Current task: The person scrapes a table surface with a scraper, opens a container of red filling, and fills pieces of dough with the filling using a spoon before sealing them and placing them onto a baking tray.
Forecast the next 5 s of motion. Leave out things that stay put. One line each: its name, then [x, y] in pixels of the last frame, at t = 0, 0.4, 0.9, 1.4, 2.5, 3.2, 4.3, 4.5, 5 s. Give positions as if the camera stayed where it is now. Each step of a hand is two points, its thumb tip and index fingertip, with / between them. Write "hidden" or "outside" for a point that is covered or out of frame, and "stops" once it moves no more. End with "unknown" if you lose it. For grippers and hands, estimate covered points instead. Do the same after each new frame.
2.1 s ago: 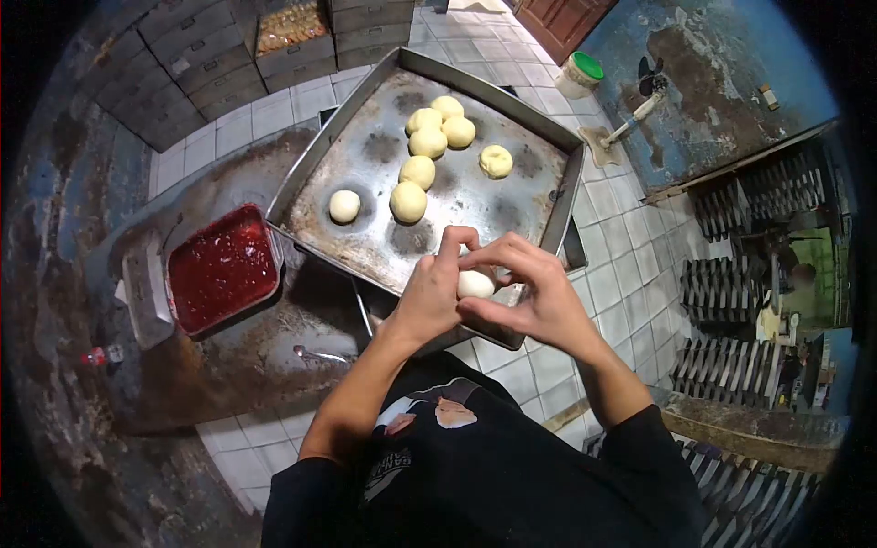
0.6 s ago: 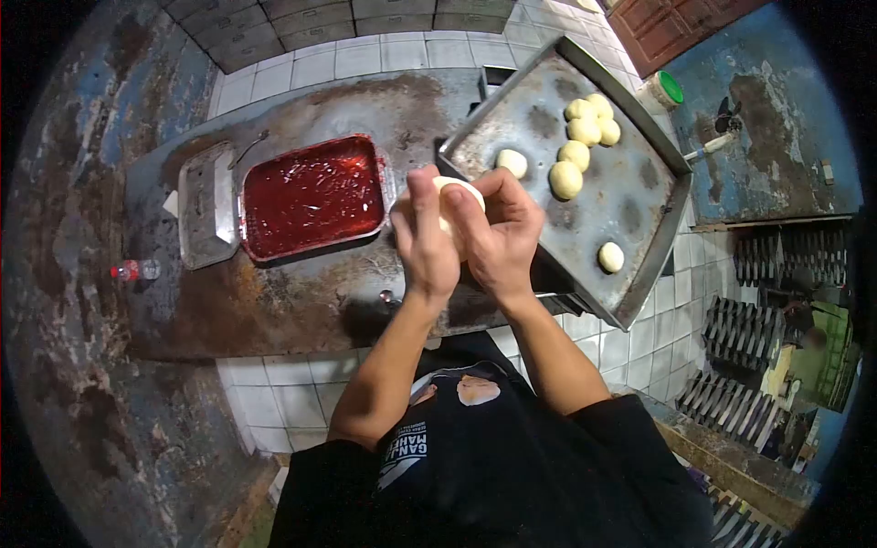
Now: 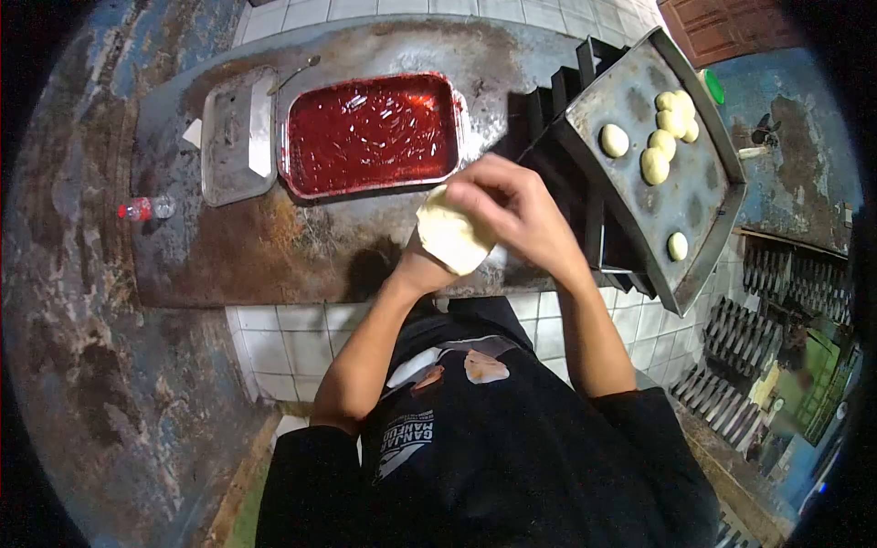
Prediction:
metal spoon: [447, 254] [448, 255] [413, 107] [387, 174] [481, 141] [484, 242] hidden hidden hidden
container of red filling: [371, 134] [371, 134] [371, 134] [371, 134] [377, 141] [389, 153] stops
dough ball: [454, 232] [353, 252] [322, 228] [335, 187] [271, 197] [354, 249] [389, 229] [375, 231] [397, 232]
left hand: [486, 239]/[483, 213] [369, 253]/[357, 242] [339, 231]/[334, 223] [358, 187]/[349, 181] [288, 182]/[284, 180] [381, 251]/[367, 247] [420, 257]/[412, 205] [394, 232]/[400, 208] [409, 244]/[413, 206]
right hand: [456, 185]/[453, 178] [452, 258]/[452, 244] [414, 118]/[407, 109] [403, 174]/[389, 165] [470, 148]/[473, 151] [484, 240]/[498, 228] [410, 225]/[404, 197] [396, 252]/[386, 183] [425, 244]/[412, 212]

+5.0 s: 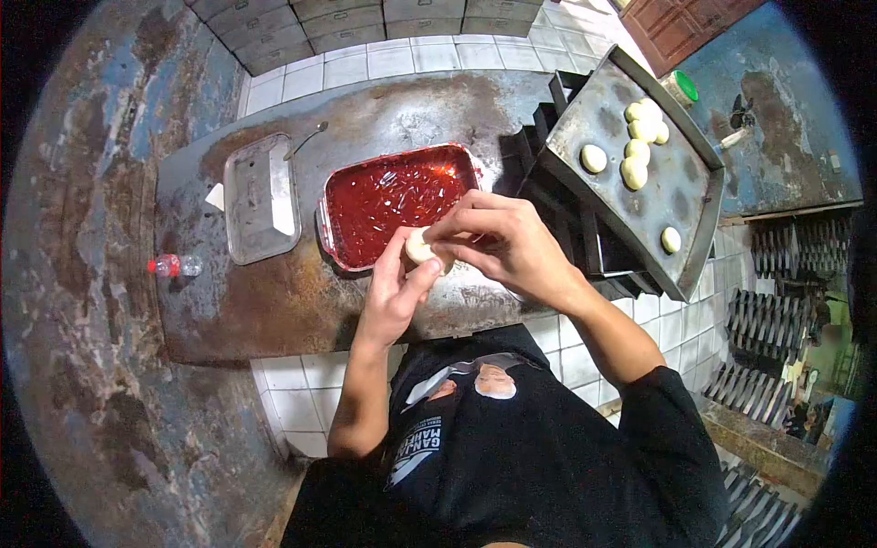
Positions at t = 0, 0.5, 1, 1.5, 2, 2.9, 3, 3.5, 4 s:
dough ball: [426, 248] [494, 247] [660, 244] [716, 240] [706, 215] [685, 203] stops
dough ball: [637, 152] [637, 152] [637, 152] [637, 152] [637, 152] [651, 160] [672, 184] [655, 185] [515, 217]
left hand: [436, 258]/[434, 231] [485, 235]/[483, 220] [707, 248]/[703, 231] [740, 248]/[732, 201] [698, 235]/[693, 184] [652, 189]/[648, 182] [650, 179]/[645, 174] [658, 151]/[656, 170] [459, 181]/[475, 182]
right hand: [448, 253]/[436, 229] [514, 260]/[505, 228] [670, 242]/[666, 217] [722, 274]/[717, 261] [716, 223]/[713, 203] [670, 175]/[665, 165] [690, 188]/[680, 178] [667, 193]/[667, 175] [526, 173]/[506, 189]

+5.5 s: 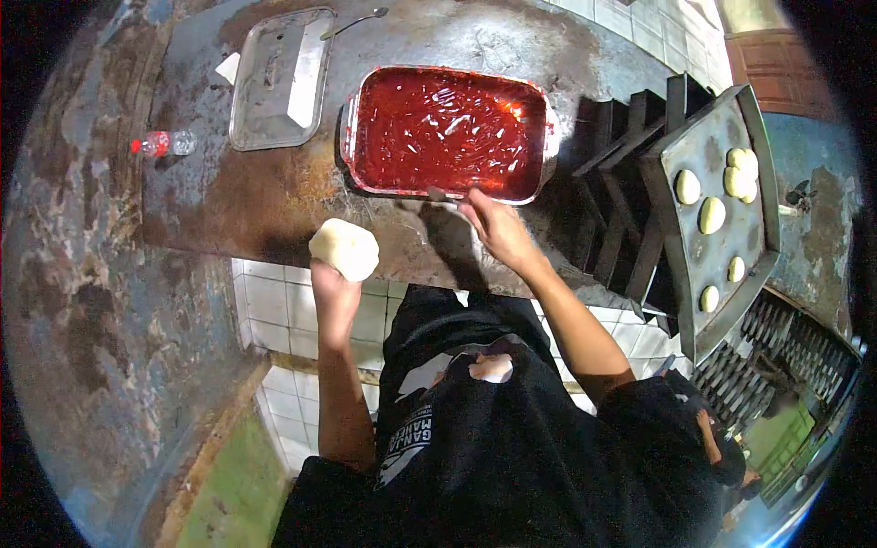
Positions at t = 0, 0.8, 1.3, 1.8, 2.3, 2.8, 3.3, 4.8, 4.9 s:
metal spoon: [449, 197] [433, 193] [436, 244] [512, 230] [436, 192] [417, 212] [504, 253] hidden [523, 274]
dough ball: [345, 249] [350, 248] [397, 232] [401, 224] [357, 246] [389, 211] [436, 214] [549, 291] [570, 285]
left hand: [359, 243]/[354, 233] [368, 255]/[362, 238] [414, 235]/[403, 217] [422, 233]/[413, 215] [381, 250]/[370, 234] [410, 219]/[401, 198] [453, 228]/[445, 208] [549, 260]/[556, 241] [559, 255]/[566, 224]
right hand: [465, 205]/[476, 202] [464, 190]/[450, 185] [478, 267]/[462, 240] [524, 239]/[523, 228] [446, 193]/[438, 180] [468, 224]/[443, 205] [514, 257]/[523, 237] [542, 331]/[571, 242] [568, 315]/[583, 251]

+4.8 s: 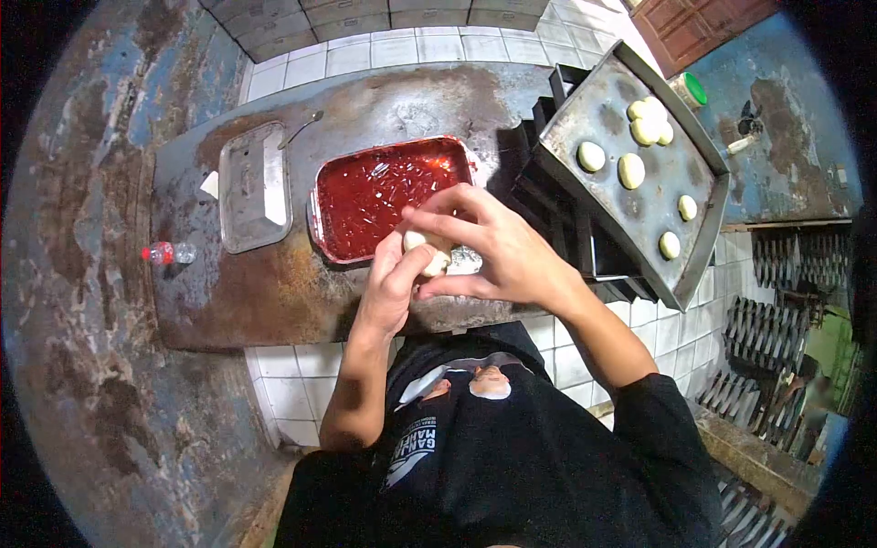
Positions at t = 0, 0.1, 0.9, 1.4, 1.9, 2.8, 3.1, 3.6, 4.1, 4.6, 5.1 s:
metal spoon: hidden [485, 294] [485, 294] [485, 294] [485, 294] [485, 294] [485, 294] [485, 294] [424, 258] [403, 243] [385, 263]
dough ball: [428, 253] [441, 244] [693, 286] [702, 229] [693, 169] stops
dough ball: [630, 170] [630, 170] [630, 170] [630, 170] [630, 170] [582, 224] [520, 222] [435, 288] [331, 322] [324, 319] [367, 266]
left hand: [429, 237]/[438, 227] [428, 228]/[439, 211] [730, 290]/[734, 227] [708, 232]/[700, 194] [653, 191]/[639, 153] [584, 186]/[597, 204] [499, 190]/[527, 188] [455, 294]/[439, 263] [341, 315]/[334, 309] [331, 315]/[323, 306] [383, 263]/[373, 254]
right hand: [433, 283]/[414, 209] [444, 263]/[435, 215] [698, 280]/[684, 233] [713, 239]/[716, 209] [690, 174]/[699, 154] [616, 237]/[606, 219] [537, 194]/[529, 200] [443, 238]/[441, 240] [427, 263]/[419, 251] [407, 239]/[399, 232] [423, 281]/[392, 258]

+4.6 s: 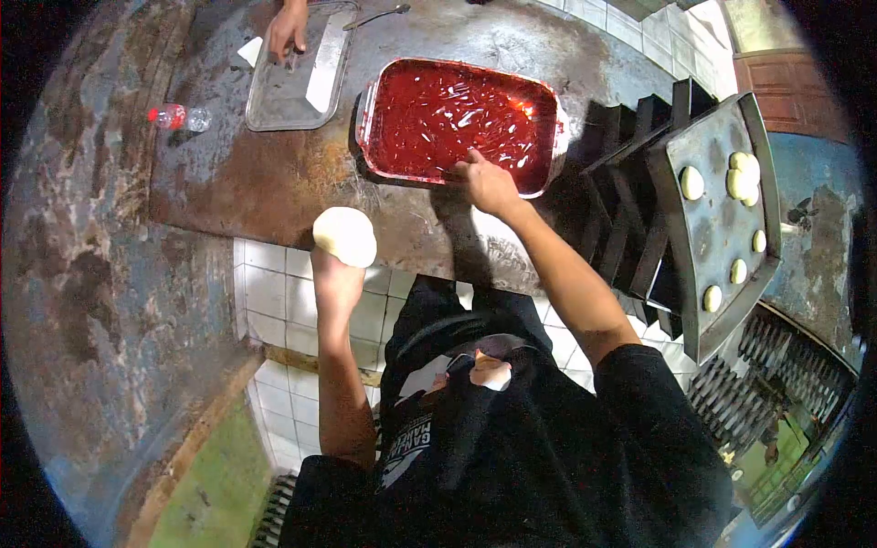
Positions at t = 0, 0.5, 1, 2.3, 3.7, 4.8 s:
metal spoon: [456, 175] [444, 197] [517, 258] stops
dough ball: [345, 237] [419, 193] [480, 223] [540, 241] [704, 247] [706, 246]
dough ball: [739, 184] [739, 184] [739, 184] [739, 184] [739, 184] [733, 259]
dough ball: [739, 162] [739, 162] [739, 162] [739, 162] [739, 162] [731, 226]
left hand: [361, 239]/[354, 225] [450, 200]/[440, 185] [508, 242]/[502, 220] [566, 236]/[569, 214] [722, 283]/[745, 239] [725, 285]/[743, 250]
right hand: [468, 175]/[460, 164] [488, 238]/[469, 200] [507, 270]/[524, 206] [569, 290]/[593, 226] [714, 268]/[722, 238] [744, 261]/[729, 244]

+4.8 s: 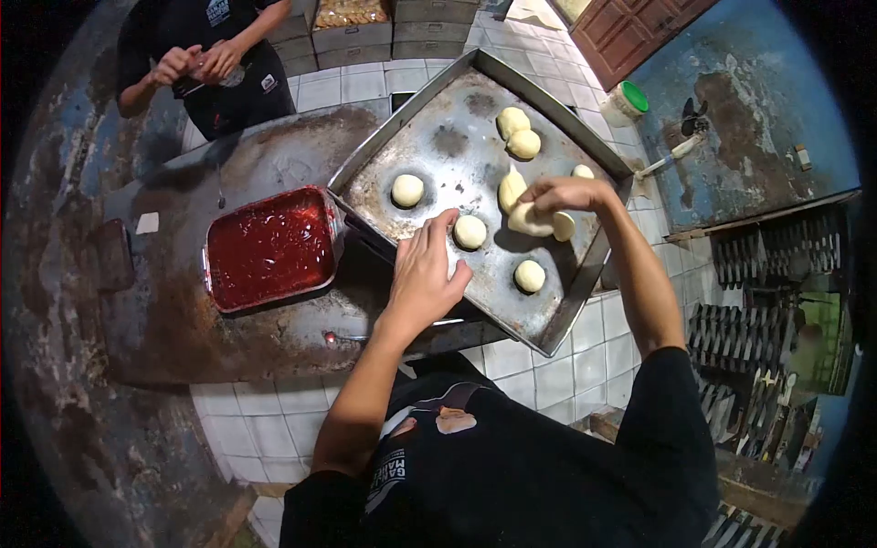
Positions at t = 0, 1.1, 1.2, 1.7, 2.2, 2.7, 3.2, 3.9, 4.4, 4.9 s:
metal spoon: [347, 338] [347, 338] [347, 338] [325, 329] [302, 318] [273, 284] [270, 287] [298, 343] stops
dough ball: [532, 219] [304, 247] [261, 254] [238, 313] [219, 343] [210, 344] [227, 327] [247, 311] [236, 304] [220, 304]
left hand: [465, 258]/[455, 209] [251, 195]/[308, 209] [211, 208]/[250, 212] [264, 317]/[250, 286] [213, 339]/[213, 330] [211, 338]/[210, 328] [231, 328]/[226, 316] [255, 315]/[252, 301] [234, 310]/[245, 288] [213, 305]/[224, 290]
right hand: [536, 212]/[516, 209] [291, 211]/[304, 216] [248, 214]/[261, 219] [204, 270]/[228, 273] [316, 326]/[308, 312] [289, 282]/[284, 278] [288, 286]/[286, 286] [310, 326]/[314, 306] [233, 316]/[237, 290] [208, 302]/[211, 289]

